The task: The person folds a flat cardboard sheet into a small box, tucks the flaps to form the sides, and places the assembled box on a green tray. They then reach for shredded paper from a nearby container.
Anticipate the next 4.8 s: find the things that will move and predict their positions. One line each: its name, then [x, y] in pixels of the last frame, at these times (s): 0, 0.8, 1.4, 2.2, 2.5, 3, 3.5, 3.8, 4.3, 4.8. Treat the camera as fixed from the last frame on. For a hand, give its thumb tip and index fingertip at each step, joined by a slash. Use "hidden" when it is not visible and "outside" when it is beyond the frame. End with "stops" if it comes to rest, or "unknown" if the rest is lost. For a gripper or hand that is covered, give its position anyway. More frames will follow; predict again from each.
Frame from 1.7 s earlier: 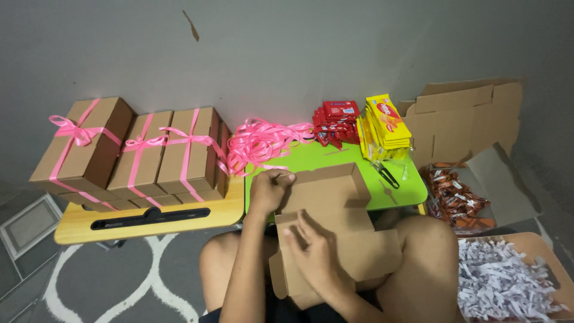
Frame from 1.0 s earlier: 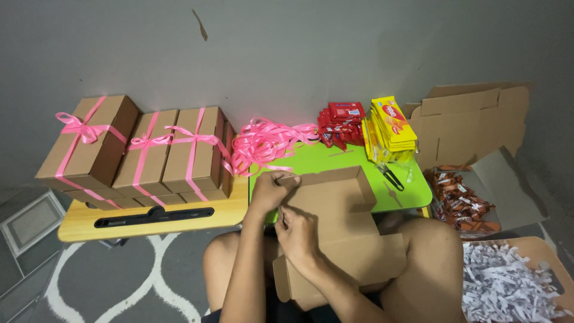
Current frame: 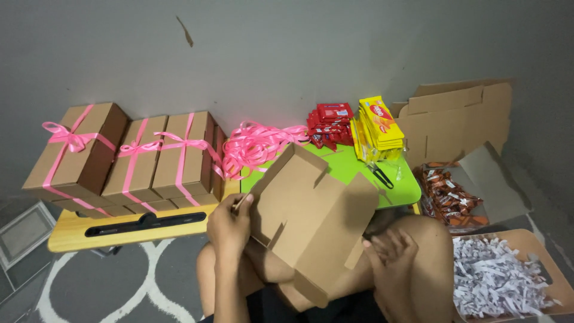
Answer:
small folding cardboard box: [309, 220] [334, 212] [314, 217] [291, 201] [290, 204] [298, 204] [308, 190] [313, 188] stops
left hand: [249, 197]/[248, 198] [279, 218]/[276, 205] [303, 210]/[291, 194] [289, 209]/[271, 192] [281, 211]/[266, 196] [252, 215]/[257, 198] [265, 211]/[246, 209] [283, 213]/[258, 208] [280, 196]/[254, 184] [280, 184]/[264, 162]
right hand: [367, 244]/[399, 232] [379, 190]/[384, 171] [342, 186]/[337, 168] [296, 224]/[305, 181] [302, 222]/[308, 179] [369, 191]/[363, 184] [362, 189]/[396, 160] [362, 173]/[377, 155] [366, 159]/[368, 155] [349, 191]/[367, 141]

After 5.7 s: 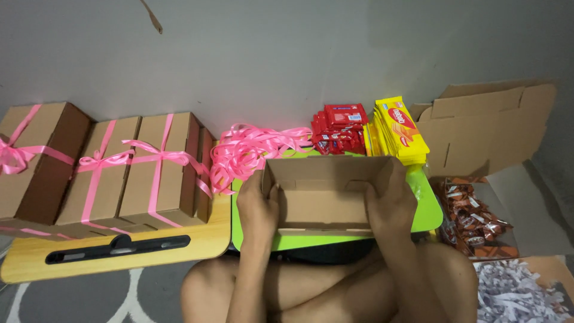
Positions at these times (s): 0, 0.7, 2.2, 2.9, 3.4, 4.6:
small folding cardboard box: [325, 196] [324, 207] [327, 205] [326, 208] [329, 209] [328, 183]
left hand: [276, 187]/[268, 183] [275, 197]/[269, 183] [275, 200]/[270, 177] [279, 197]/[271, 178] [279, 203]/[271, 182] [285, 180]/[270, 161]
right hand: [370, 186]/[393, 157] [367, 196]/[383, 167] [374, 194]/[376, 184] [374, 196]/[373, 180] [372, 197]/[373, 182] [354, 205]/[376, 189]

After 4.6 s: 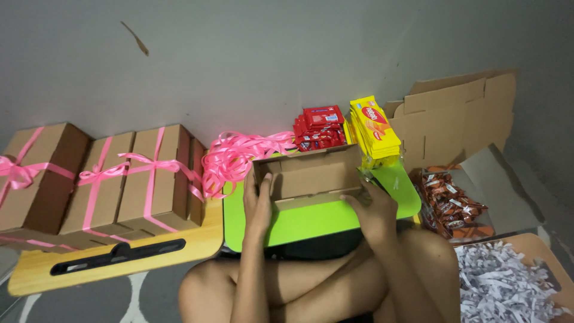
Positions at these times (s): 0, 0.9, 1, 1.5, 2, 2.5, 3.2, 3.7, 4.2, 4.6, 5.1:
left hand: [269, 176]/[255, 161] [282, 192]/[259, 170] [283, 192]/[258, 170] [258, 186]/[253, 172] [235, 188]/[252, 175] [232, 187]/[251, 176] [236, 186]/[252, 178] [242, 186]/[255, 181] stops
right hand: [337, 197]/[357, 180] [356, 189]/[361, 191] [357, 189]/[362, 191] [368, 201]/[366, 200] [386, 204]/[389, 204] [400, 206]/[405, 200] [401, 206]/[404, 200] [377, 187]/[372, 181] [385, 198]/[391, 198] [385, 202]/[386, 200] [380, 198]/[379, 197]

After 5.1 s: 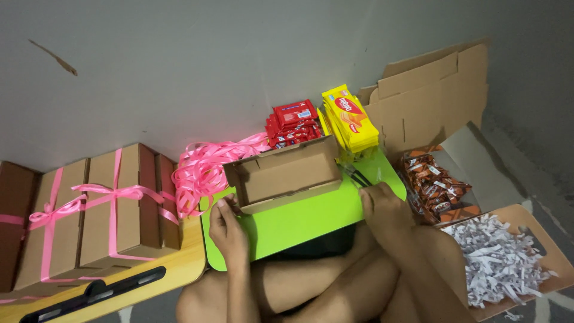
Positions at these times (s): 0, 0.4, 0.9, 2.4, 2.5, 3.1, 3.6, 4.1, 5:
left hand: [219, 203]/[233, 198] [219, 203]/[233, 198] [219, 202]/[233, 198] [235, 200]/[237, 197] [236, 199]/[237, 197] [237, 201]/[237, 196] [245, 200]/[238, 197] [241, 203]/[236, 197] [290, 207]/[290, 207]
right hand: [364, 195]/[364, 193] [360, 192]/[360, 194] [354, 193]/[360, 195] [344, 182]/[340, 179] [345, 182]/[341, 178] [348, 184]/[342, 182] [347, 183]/[340, 180] [345, 181]/[345, 178] [383, 177]/[382, 176]

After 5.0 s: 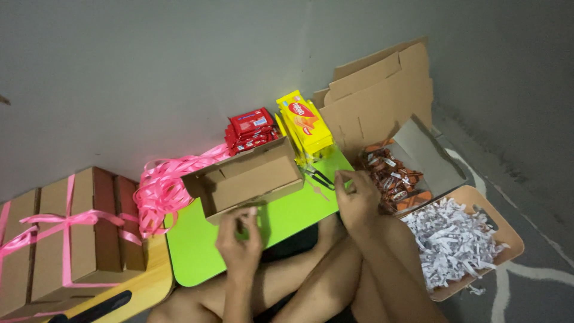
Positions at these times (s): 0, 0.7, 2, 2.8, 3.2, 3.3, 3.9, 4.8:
handful of white shredded paper: hidden hidden hidden [475, 229] [479, 231] [480, 232] [482, 247] [559, 236]
left hand: [251, 213]/[251, 213] [293, 214]/[292, 220] [315, 223]/[317, 224] [460, 249]/[448, 225] [453, 250]/[460, 243] [458, 251]/[462, 239] [457, 260]/[459, 242] [435, 251]/[437, 250]
right hand: [340, 174]/[338, 173] [336, 177]/[331, 176] [445, 235]/[460, 221] [465, 228]/[485, 221] [457, 220]/[467, 235] [457, 222]/[482, 232] [498, 225]/[494, 226] outside

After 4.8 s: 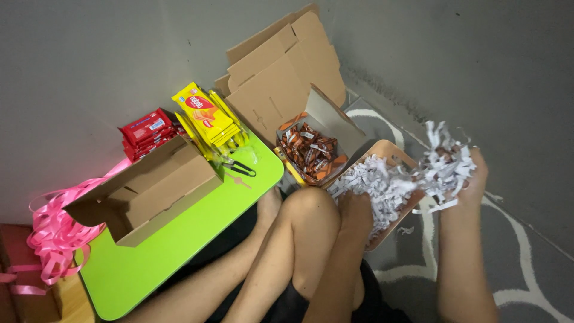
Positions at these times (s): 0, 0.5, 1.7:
handful of white shredded paper: [444, 167] [472, 167] [170, 174]
left hand: [362, 207]/[364, 205] [372, 217]/[367, 200] [183, 207]/[163, 175]
right hand: [455, 147]/[457, 153] [485, 144]/[487, 157] [184, 153]/[193, 152]

